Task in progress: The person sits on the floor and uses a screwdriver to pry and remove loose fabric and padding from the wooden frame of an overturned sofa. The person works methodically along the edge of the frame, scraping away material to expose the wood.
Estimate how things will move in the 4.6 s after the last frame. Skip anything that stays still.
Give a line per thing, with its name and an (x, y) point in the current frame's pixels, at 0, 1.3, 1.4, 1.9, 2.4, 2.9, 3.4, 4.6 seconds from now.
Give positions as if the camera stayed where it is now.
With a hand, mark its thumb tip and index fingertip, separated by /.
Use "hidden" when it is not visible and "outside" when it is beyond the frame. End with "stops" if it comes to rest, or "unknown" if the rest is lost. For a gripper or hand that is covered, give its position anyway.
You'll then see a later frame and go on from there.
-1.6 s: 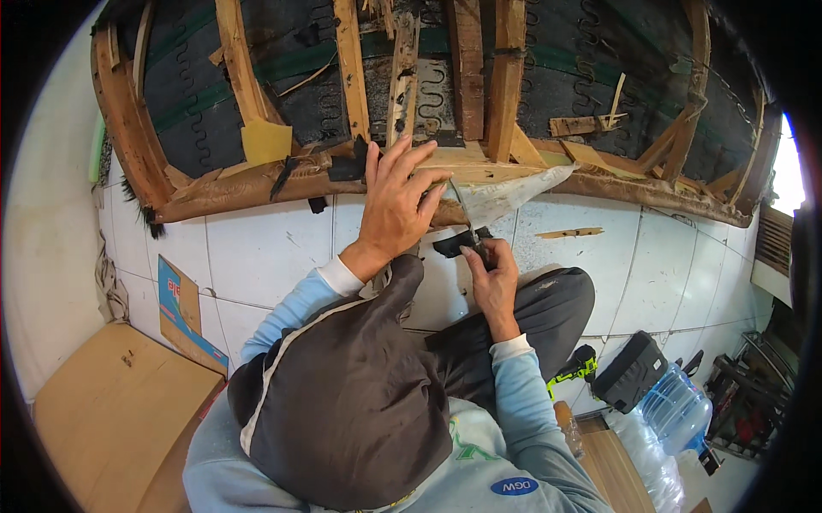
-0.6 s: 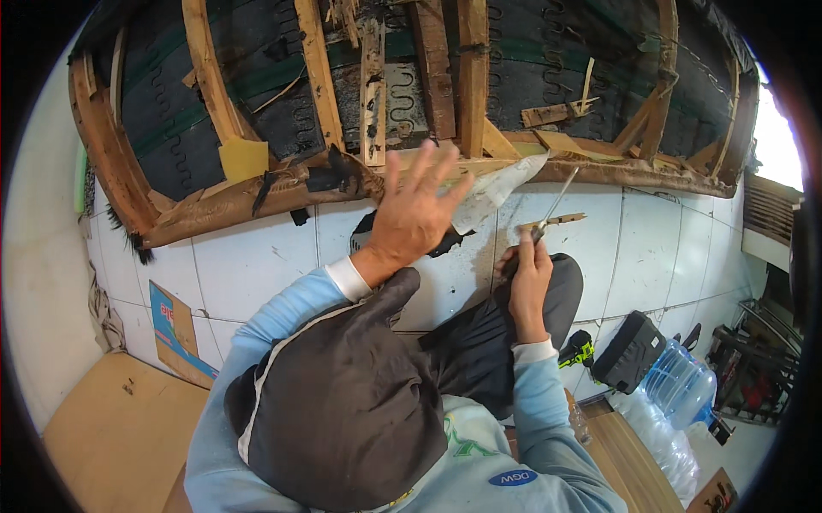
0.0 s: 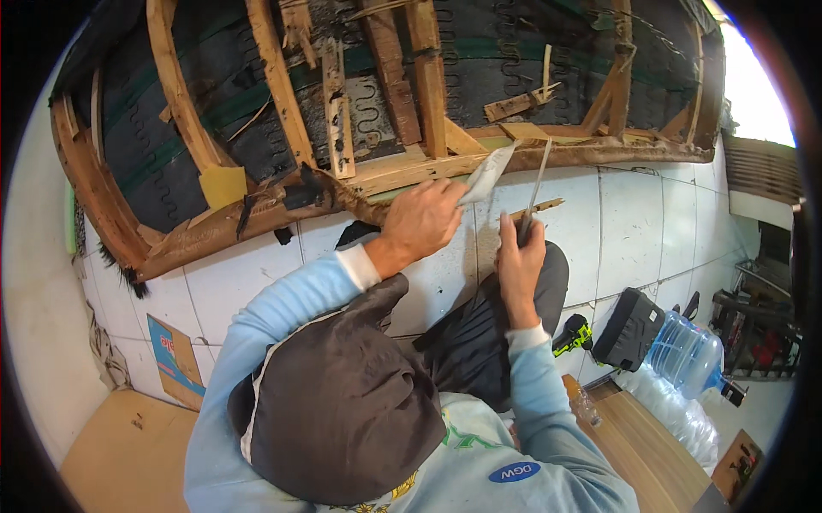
screwdriver with dark handle: (533, 199) (576, 163) (574, 164) (578, 167) (553, 160) (548, 158) (570, 186) (599, 169)
brown upholstery flap with white backing: (473, 185) (451, 172) (465, 169) (534, 170) (527, 175) (503, 183) (508, 197) (531, 189)
left hand: (463, 215)/(462, 190) (501, 153)/(465, 149) (506, 158)/(472, 154) (517, 205)/(492, 204) (523, 206)/(498, 208) (513, 134)/(509, 116) (507, 129)/(506, 114) (532, 131)/(521, 119)
right hand: (504, 218)/(501, 228) (539, 157)/(543, 173) (538, 159)/(543, 175) (557, 162)/(546, 181) (530, 161)/(524, 179) (526, 162)/(520, 178) (543, 192)/(540, 213) (573, 168)/(571, 186)

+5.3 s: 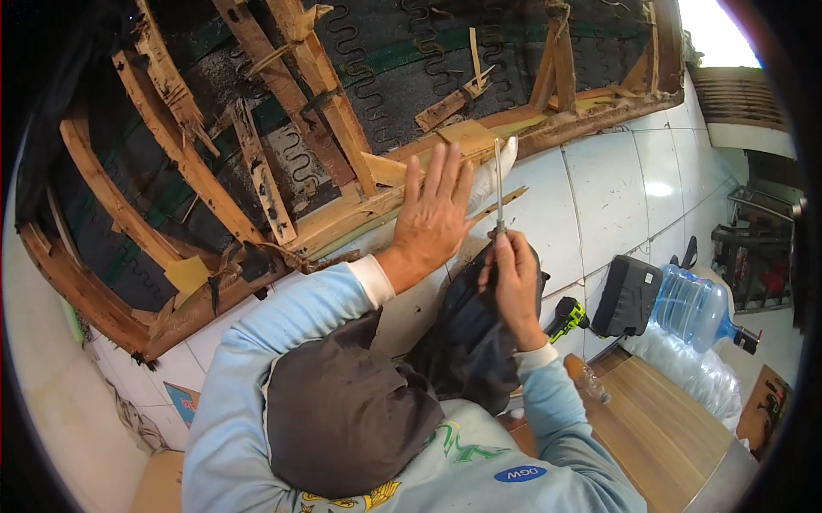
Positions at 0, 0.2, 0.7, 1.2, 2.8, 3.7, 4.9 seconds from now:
screwdriver with dark handle: (500, 215) (482, 236) (476, 220) (477, 199) (498, 204) (517, 179) (505, 214)
brown upholstery flap with white backing: (480, 190) (429, 207) (465, 190) (456, 195) stops
left hand: (472, 223)/(466, 167) (458, 266)/(466, 215) (457, 222)/(464, 191) (445, 168)/(434, 148) (442, 115)/(441, 95) (464, 173)/(449, 151) (465, 158)/(442, 156)
right hand: (500, 235)/(489, 240) (480, 251)/(471, 255) (474, 233)/(466, 238) (474, 215)/(470, 214) (500, 231)/(501, 223) (529, 191)/(532, 179) (512, 233)/(509, 232)

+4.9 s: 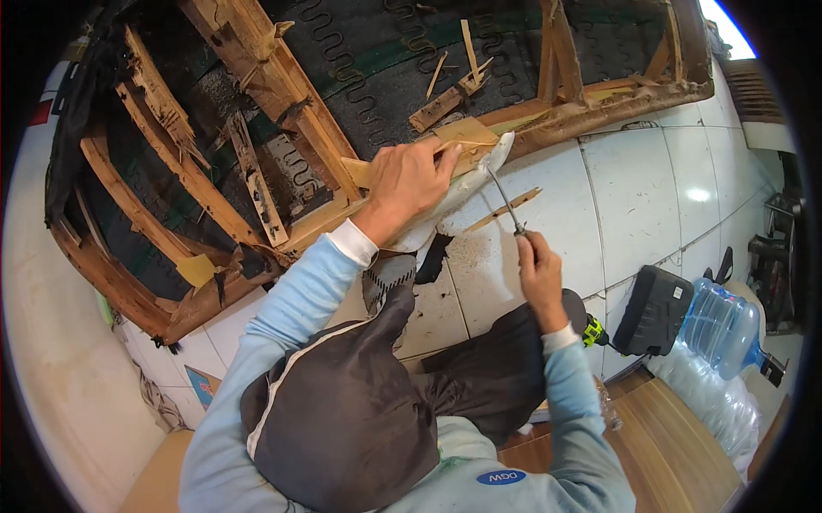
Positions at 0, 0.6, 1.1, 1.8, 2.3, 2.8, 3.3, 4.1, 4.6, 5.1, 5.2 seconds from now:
screwdriver with dark handle: (514, 218) (497, 219) (483, 223) (460, 227) (474, 225) (487, 226) (481, 220) (491, 205) (507, 198) (491, 202) (493, 203)
left hand: (459, 159)/(440, 157) (471, 171)/(440, 149) (475, 180)/(439, 151) (474, 177)/(439, 149) (474, 176)/(440, 149) (473, 172)/(442, 147) (475, 176)/(454, 124) (468, 173)/(457, 128) (489, 172)/(455, 131) stops
right hand: (520, 239)/(519, 238) (499, 243)/(506, 238) (482, 246)/(486, 243) (453, 240)/(440, 246) (468, 242)/(460, 240) (479, 231)/(486, 236) (484, 239)/(466, 237) (483, 223)/(489, 222) (504, 218)/(515, 219) (481, 225)/(487, 216) (488, 216)/(501, 207)

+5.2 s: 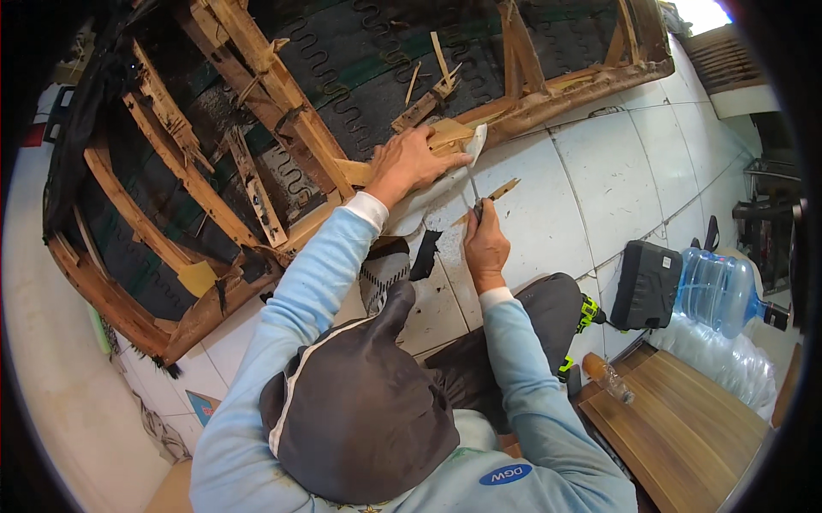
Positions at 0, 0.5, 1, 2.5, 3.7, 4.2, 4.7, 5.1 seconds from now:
screwdriver with dark handle: (477, 198) (506, 189) (492, 151) (527, 178) (422, 201) (415, 202) (449, 197) (472, 197)
brown upholstery flap with white backing: (437, 187) (437, 187) (432, 194) (455, 145) (443, 153) stops
left hand: (472, 161)/(431, 134) (459, 160)/(442, 127) (435, 164)/(421, 153) (482, 163)/(471, 147) (433, 150)/(425, 147) (424, 141)/(415, 135) (428, 139)/(413, 134) (426, 144)/(415, 142)
right hand: (473, 210)/(484, 200) (493, 214)/(502, 201) (464, 165)/(467, 178) (524, 195)/(508, 185) (392, 203)/(398, 210) (395, 192)/(400, 202) (436, 187)/(438, 199) (473, 191)/(458, 204)

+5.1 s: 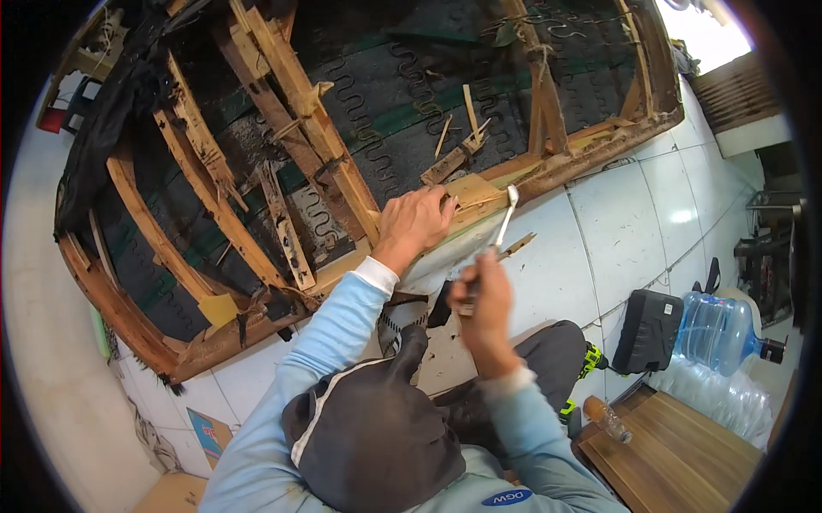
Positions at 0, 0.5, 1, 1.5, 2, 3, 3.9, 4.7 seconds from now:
screwdriver with dark handle: (493, 254) (472, 242) (472, 246) (513, 227) (529, 264) (572, 220) (590, 166) (561, 229)
left hand: (452, 199)/(440, 196) (449, 197)/(438, 192) (447, 196)/(433, 194) (447, 197)/(430, 191) (475, 186)/(465, 184) (538, 167)/(529, 167) (530, 179)/(510, 182) (511, 187)/(491, 191)
right hand: (494, 249)/(479, 260) (456, 242)/(448, 247) (467, 241)/(459, 250) (513, 222)/(508, 238) (503, 287)/(511, 284) (557, 243)/(555, 239) (555, 164)/(573, 174) (520, 168)/(523, 159)

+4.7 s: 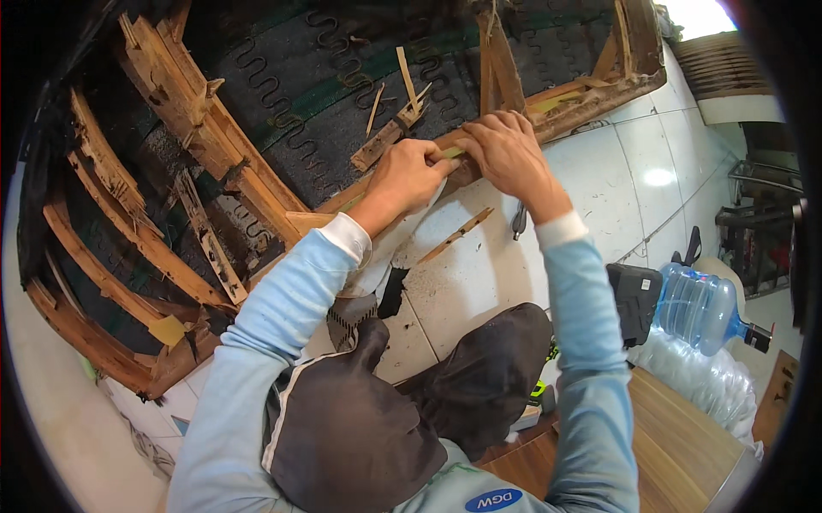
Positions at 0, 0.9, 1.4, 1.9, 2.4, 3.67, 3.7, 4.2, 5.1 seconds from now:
screwdriver with dark handle: (519, 218) (519, 218) (521, 204) (522, 196) (505, 244) (450, 232) (449, 233) (446, 228) (459, 238)
brown upholstery flap with white backing: (403, 228) (414, 220) (418, 211) (393, 235) (385, 234) (400, 246) (401, 245) (411, 247) (388, 243)
left hand: (458, 163)/(436, 167) (454, 150)/(445, 158) (455, 166)/(440, 176) (399, 182)/(388, 170) (397, 206)/(387, 188) (394, 212)/(391, 200) (394, 212)/(391, 200) (412, 234)/(408, 218) (450, 175)/(425, 157)
right hand: (469, 141)/(474, 129) (468, 145)/(474, 147) (487, 177)/(487, 174) (507, 218)/(526, 211) (493, 271)/(497, 257) (418, 253)/(426, 264) (418, 253)/(426, 264) (416, 254)/(427, 267) (453, 270)/(465, 245)

